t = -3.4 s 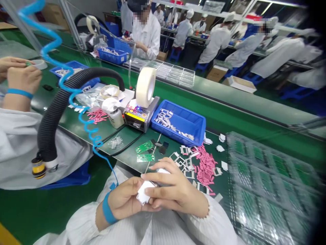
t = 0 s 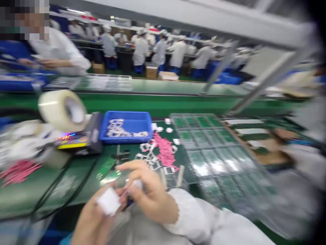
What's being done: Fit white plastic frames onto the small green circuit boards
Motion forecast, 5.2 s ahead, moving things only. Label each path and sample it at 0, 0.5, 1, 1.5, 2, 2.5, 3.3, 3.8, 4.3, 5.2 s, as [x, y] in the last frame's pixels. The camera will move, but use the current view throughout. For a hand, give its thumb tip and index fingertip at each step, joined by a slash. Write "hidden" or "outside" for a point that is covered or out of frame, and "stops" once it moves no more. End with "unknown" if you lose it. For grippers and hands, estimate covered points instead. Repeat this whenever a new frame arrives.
white plastic frame with display and white backing: hidden [105, 207] [96, 207] [88, 210] [66, 220] outside [40, 244] [51, 216] [58, 216] [42, 230]
pink connector strip: [124, 191] [105, 196] [99, 197] [94, 199] hidden hidden hidden hidden hidden hidden
small piece of tape: hidden hidden hidden hidden hidden hidden [73, 158] [52, 232] [64, 223] hidden
right hand: [123, 191]/[119, 195] [116, 183]/[110, 190] [107, 197]/[94, 196] [89, 211]/[91, 200] [58, 227]/[65, 219] [82, 154]/[88, 156] [73, 157]/[79, 160] [58, 226]/[61, 235] [66, 201]/[69, 209] [81, 153]/[81, 156]

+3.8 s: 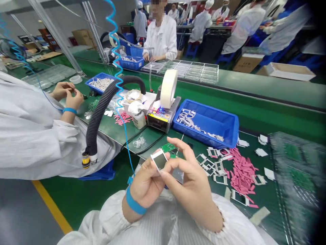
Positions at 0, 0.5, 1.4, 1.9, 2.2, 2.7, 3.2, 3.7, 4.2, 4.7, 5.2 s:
white plastic frame with display and white backing: [159, 161] [163, 164] [134, 160] [129, 161] [113, 160] [116, 162] [117, 161] [118, 162] [128, 157] [145, 156] [149, 160]
small piece of tape: [159, 171] [167, 171] hidden hidden hidden hidden hidden hidden hidden hidden hidden
small piece of tape: hidden hidden hidden hidden hidden hidden hidden hidden [159, 126] [142, 150] [146, 154]
left hand: [158, 163]/[161, 153] [160, 163]/[160, 153] [131, 161]/[132, 153] [127, 163]/[127, 155] [111, 163]/[112, 152] [114, 166]/[114, 158] [115, 164]/[115, 154] [115, 164]/[116, 154] [126, 159]/[127, 152] [141, 156]/[148, 152] [147, 160]/[148, 152]
right hand: [163, 170]/[165, 177] [169, 158]/[170, 165] [163, 127]/[162, 129] [162, 122]/[160, 125] [133, 145]/[134, 148] [141, 140]/[142, 139] [149, 128]/[148, 132] [146, 137]/[147, 139] [163, 123]/[161, 126] [144, 168]/[145, 175] [155, 154]/[156, 160]

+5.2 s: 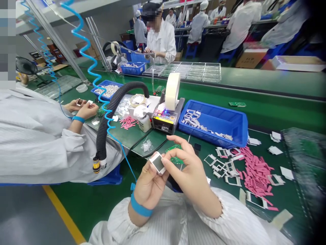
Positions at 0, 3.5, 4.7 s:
white plastic frame with display and white backing: [158, 163] hidden [165, 157]
bunch of green circuit boards: hidden [205, 97] [176, 153]
right hand: [164, 157]/[165, 162] [203, 96]/[203, 95] [185, 143]/[183, 144]

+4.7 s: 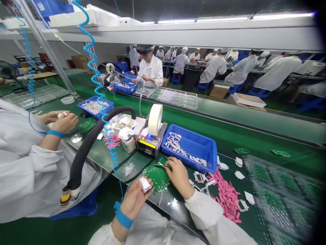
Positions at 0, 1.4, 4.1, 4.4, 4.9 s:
white plastic frame with display and white backing: [145, 184] [143, 204] hidden hidden hidden
bunch of green circuit boards: [157, 177] [157, 170] [157, 170] [153, 169] [152, 171]
left hand: [141, 181]/[145, 178] [142, 192]/[154, 206] [167, 218]/[172, 202] [173, 190]/[176, 170] [166, 181]/[166, 169]
right hand: [166, 167]/[164, 167] [156, 189]/[152, 188] [192, 187]/[187, 182] [172, 182]/[173, 173] [179, 180]/[178, 175]

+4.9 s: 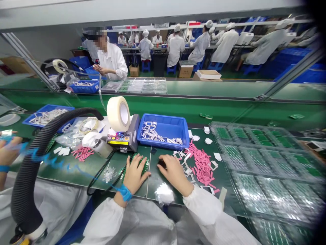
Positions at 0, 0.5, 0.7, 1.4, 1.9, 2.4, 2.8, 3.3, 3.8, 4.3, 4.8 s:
empty white plastic frame: hidden hidden hidden [94, 217] outside outside outside [77, 239] [76, 233] [78, 232] [82, 227]
small dark display glass: hidden hidden hidden hidden hidden [81, 231] [76, 227] [86, 223] [85, 218] [88, 217] [92, 214]
clump of clear film scraps: [108, 174] [108, 174] [108, 174] [108, 174] [108, 174] [108, 174] [106, 175] [109, 173] [113, 157] [113, 172] [125, 161]
left hand: [149, 171]/[146, 160] [178, 179]/[177, 173] [181, 175]/[180, 176] [98, 212]/[100, 210] [36, 242]/[35, 230] outside/[74, 237] outside/[73, 230] [65, 242]/[87, 224] [65, 235]/[84, 216] [69, 233]/[88, 215] [74, 229]/[91, 212]
right hand: [160, 165]/[158, 161] [202, 159]/[200, 155] [197, 167]/[196, 161] [96, 225]/[90, 224] outside outside/[84, 220] [101, 185]/[100, 174] [103, 178]/[104, 172] [108, 160]/[109, 157] [103, 172]/[106, 167] [115, 166]/[115, 160]

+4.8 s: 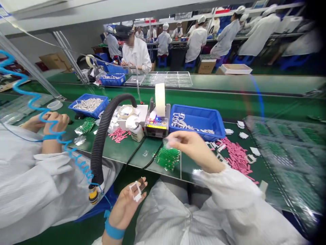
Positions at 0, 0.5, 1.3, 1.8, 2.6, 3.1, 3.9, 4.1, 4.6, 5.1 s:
empty white plastic frame: [135, 191] [137, 191] [137, 189] [167, 188] [215, 204] [222, 208] [209, 191] [205, 189] [215, 199] [223, 206]
small dark display glass: [142, 183] [143, 182] [144, 181] [175, 182] [214, 185] [217, 188] [210, 181] [212, 180] [218, 179] [218, 181]
clump of clear film scraps: [168, 142] [145, 154] [224, 150] hidden hidden hidden hidden hidden hidden hidden
left hand: [131, 190]/[139, 182] [131, 189]/[140, 180] [131, 187]/[141, 179] [166, 185]/[172, 180] [217, 221]/[223, 201] [226, 220]/[230, 206] [211, 196]/[214, 190] [205, 187]/[213, 189] [216, 205]/[224, 200] [232, 227]/[235, 202]
right hand: [166, 143]/[163, 139] [141, 153]/[140, 150] [218, 145]/[213, 137] [244, 209]/[237, 203] [216, 179]/[218, 185] [218, 181]/[220, 189] [208, 184]/[201, 170] [208, 186]/[204, 172] [229, 182]/[223, 176] [220, 173]/[222, 180]

